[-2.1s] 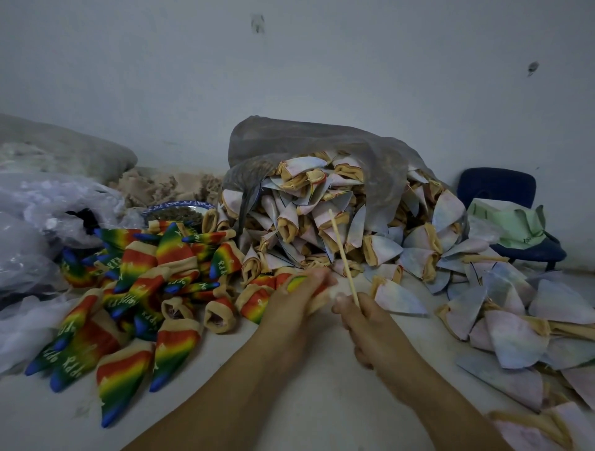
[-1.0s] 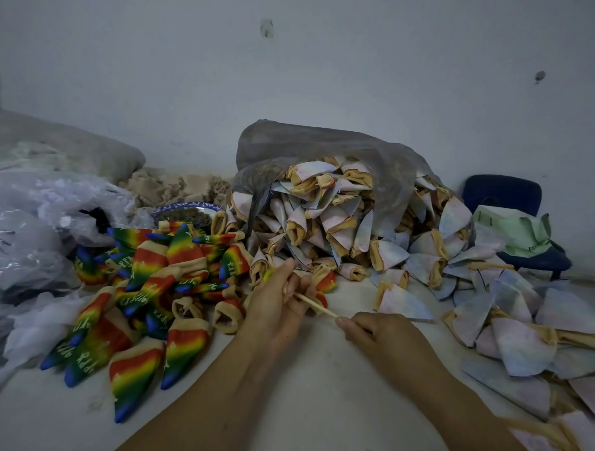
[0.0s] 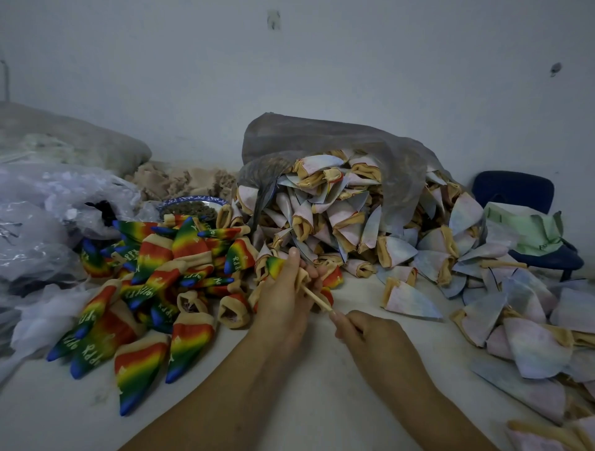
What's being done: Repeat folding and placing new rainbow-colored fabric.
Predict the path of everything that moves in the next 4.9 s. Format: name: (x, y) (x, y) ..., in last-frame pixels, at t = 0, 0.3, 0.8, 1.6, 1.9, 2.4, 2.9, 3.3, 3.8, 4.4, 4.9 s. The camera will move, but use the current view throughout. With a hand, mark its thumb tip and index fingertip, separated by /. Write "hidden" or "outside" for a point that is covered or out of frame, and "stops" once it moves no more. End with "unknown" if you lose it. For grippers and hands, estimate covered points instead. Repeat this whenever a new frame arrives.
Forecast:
wooden stick: (318, 300) (328, 301) (323, 303) (318, 303) (318, 302) (326, 297) (332, 300) (344, 296) (346, 297) (338, 294) (344, 294)
rainbow fabric cone with tan cuff: (285, 273) (288, 276) (286, 273) (295, 271) (298, 269) (298, 274) (309, 273) (308, 277) (311, 277) (309, 273) (317, 270)
left hand: (297, 249)/(310, 267) (316, 258)/(301, 285) (294, 246)/(306, 290) (301, 252)/(331, 275) (305, 254)/(335, 276) (288, 252)/(328, 265) (308, 259)/(353, 276) (299, 263)/(334, 265) (308, 264)/(352, 267) (307, 263)/(348, 272) (322, 265)/(358, 275)
right hand: (334, 309)/(340, 336) (345, 312)/(343, 339) (329, 308)/(330, 340) (325, 311)/(328, 346) (329, 307)/(322, 342) (342, 305)/(355, 334) (338, 306)/(336, 341) (357, 302)/(363, 333) (357, 302)/(361, 331) (345, 295)/(350, 331) (350, 293)/(354, 333)

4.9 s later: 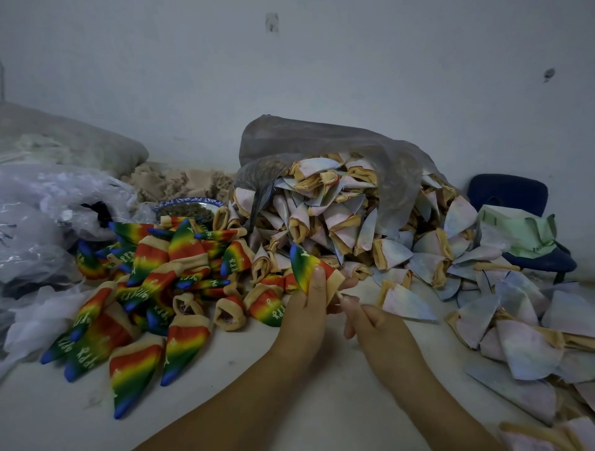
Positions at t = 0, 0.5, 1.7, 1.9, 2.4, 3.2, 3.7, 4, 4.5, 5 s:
wooden stick: (339, 297) (342, 300) (350, 311) (350, 315) (366, 300) (357, 298) (356, 305) (354, 307) (357, 302) (346, 299)
rainbow fabric cone with tan cuff: (313, 272) (312, 277) (310, 292) (309, 297) (337, 271) (326, 276) (322, 278) (323, 279) (323, 284) (319, 279)
left hand: (318, 268)/(354, 278) (314, 269)/(345, 285) (329, 276)/(354, 295) (326, 281)/(366, 304) (325, 269)/(349, 283) (315, 273)/(322, 266) (297, 263)/(316, 265) (319, 274)/(325, 273) (322, 269)/(328, 295) (319, 264)/(324, 295)
right hand: (346, 296)/(349, 336) (363, 305)/(359, 332) (363, 303)/(362, 335) (360, 307)/(364, 342) (374, 298)/(368, 337) (364, 304)/(360, 320) (357, 310)/(352, 317) (355, 313)/(353, 322) (368, 309)/(358, 319) (355, 307)/(351, 323)

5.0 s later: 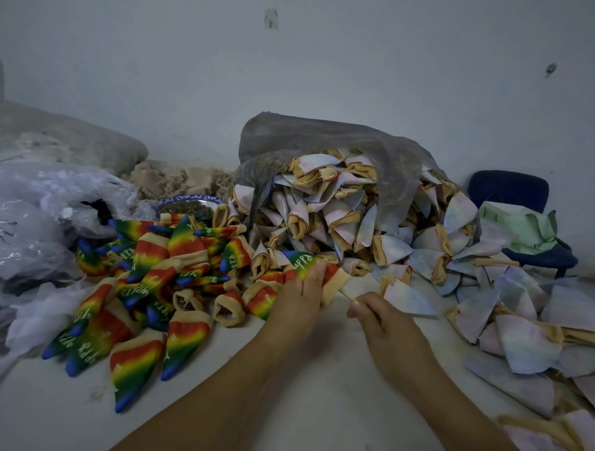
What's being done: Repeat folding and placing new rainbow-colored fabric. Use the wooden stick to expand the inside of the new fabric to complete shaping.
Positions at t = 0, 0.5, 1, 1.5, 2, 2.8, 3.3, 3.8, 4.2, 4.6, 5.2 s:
wooden stick: (346, 295) (353, 301) (329, 310) (355, 299) (357, 292) (352, 288) (376, 266) (373, 250) (380, 250) (371, 250) (408, 259)
rainbow fabric cone with tan cuff: (319, 274) (317, 290) (300, 291) (323, 277) (310, 269) (196, 251) stops
rainbow fabric cone with pale lining: (259, 260) (259, 260) (259, 260) (259, 260) (259, 260) (266, 256) (320, 247) (363, 277) (362, 288) stops
left hand: (318, 259)/(324, 291) (307, 254)/(330, 268) (287, 253)/(326, 273) (331, 276)/(341, 291) (322, 261)/(329, 298) (274, 271)/(271, 252) (295, 257)/(307, 244) (346, 284)/(362, 271) (367, 289)/(358, 264) (344, 279)/(356, 278) (362, 285)/(362, 266)
right hand: (355, 302)/(350, 318) (362, 306)/(357, 314) (335, 310)/(331, 324) (363, 297)/(356, 316) (369, 297)/(369, 316) (386, 304)/(384, 316) (384, 295)/(380, 305) (359, 285)/(365, 279) (367, 282)/(364, 288) (369, 281)/(359, 289) (379, 276)/(368, 282)

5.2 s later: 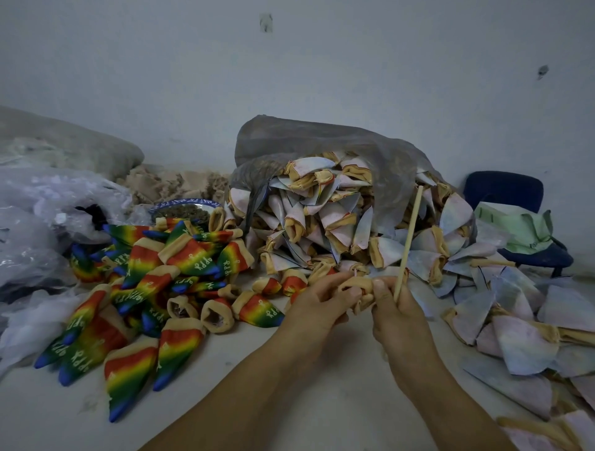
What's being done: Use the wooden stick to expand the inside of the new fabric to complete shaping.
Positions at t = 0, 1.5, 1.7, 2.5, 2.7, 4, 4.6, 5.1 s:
wooden stick: (404, 260) (372, 251) (369, 258) (411, 265) (414, 259) (401, 270) (398, 270) (394, 259)
rainbow fabric cone with pale lining: (357, 291) (347, 279) (348, 281) (353, 289) (364, 294) (343, 283) (357, 280) (351, 282)
left hand: (358, 288)/(358, 268) (341, 271)/(349, 269) (342, 279)/(345, 278) (336, 277)/(338, 274) (347, 285)/(355, 289) (346, 281)/(353, 273) (365, 293)/(366, 255) (349, 283)/(352, 294)
right hand: (376, 278)/(365, 285) (359, 280)/(353, 265) (365, 281)/(352, 276) (371, 280)/(355, 287) (378, 279)/(363, 286) (360, 287)/(351, 294) (369, 285)/(356, 301) (372, 279)/(362, 287)

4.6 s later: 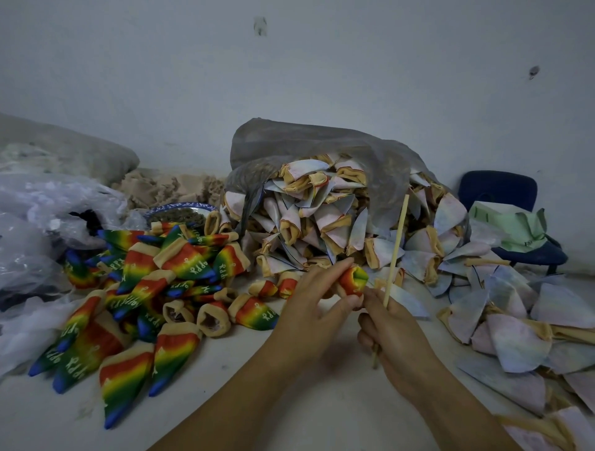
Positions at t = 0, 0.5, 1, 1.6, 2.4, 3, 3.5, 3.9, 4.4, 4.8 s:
wooden stick: (392, 272) (388, 260) (395, 270) (379, 269) (393, 267) (329, 279) (320, 312) (320, 310) (312, 305) (307, 307)
rainbow fabric cone with pale lining: (351, 282) (346, 284) (357, 291) (348, 302) (351, 297) (281, 292) (283, 291) (288, 293) (280, 288) (280, 287)
left hand: (359, 295)/(360, 257) (344, 285)/(347, 296) (357, 296)/(356, 317) (339, 283)/(338, 287) (340, 273)/(332, 278) (259, 254)/(285, 269) (271, 257)/(287, 271) (293, 262)/(302, 263) (282, 254)/(290, 268) (277, 253)/(290, 273)
right hand: (364, 286)/(351, 303) (367, 280)/(357, 289) (357, 284)/(361, 303) (345, 295)/(347, 291) (365, 282)/(356, 287) (358, 300)/(343, 320) (343, 317)/(364, 343) (336, 317)/(363, 344) (332, 314)/(346, 335) (324, 318)/(325, 328)

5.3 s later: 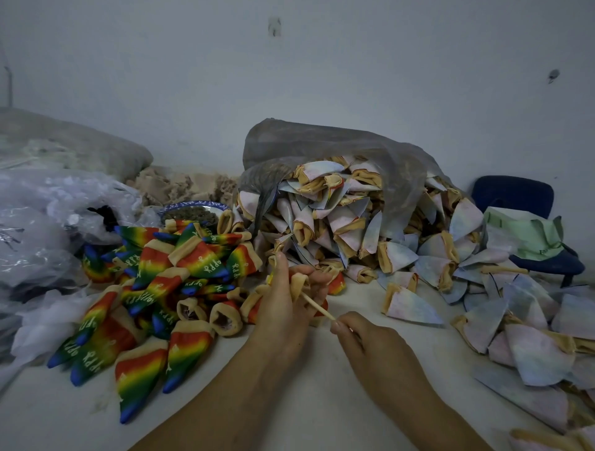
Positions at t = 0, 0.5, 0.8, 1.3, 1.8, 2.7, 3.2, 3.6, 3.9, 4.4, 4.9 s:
wooden stick: (320, 308) (326, 303) (325, 307) (320, 314) (323, 309) (344, 303) (341, 301) (338, 300) (337, 295) (341, 302) (378, 274)
rainbow fabric cone with pale lining: (293, 285) (283, 279) (281, 282) (284, 286) (292, 271) (315, 275) (321, 259) (313, 258) (314, 258) (316, 271) (296, 259)
left hand: (281, 252)/(312, 272) (269, 252)/(304, 261) (302, 265)/(314, 267) (311, 274)/(309, 290) (316, 259)/(323, 289) (325, 285)/(324, 303) (325, 281)/(324, 302) (314, 272)/(319, 277) (316, 267)/(322, 285) (304, 255)/(307, 249) (283, 260)/(292, 255)
right hand: (334, 321)/(333, 329) (347, 315)/(348, 326) (344, 318)/(345, 327) (333, 325)/(333, 333) (330, 317)/(319, 336) (358, 313)/(358, 327) (347, 306)/(334, 325) (346, 310)/(338, 326) (348, 311)/(340, 324) (353, 314)/(350, 326) (374, 298)/(402, 326)

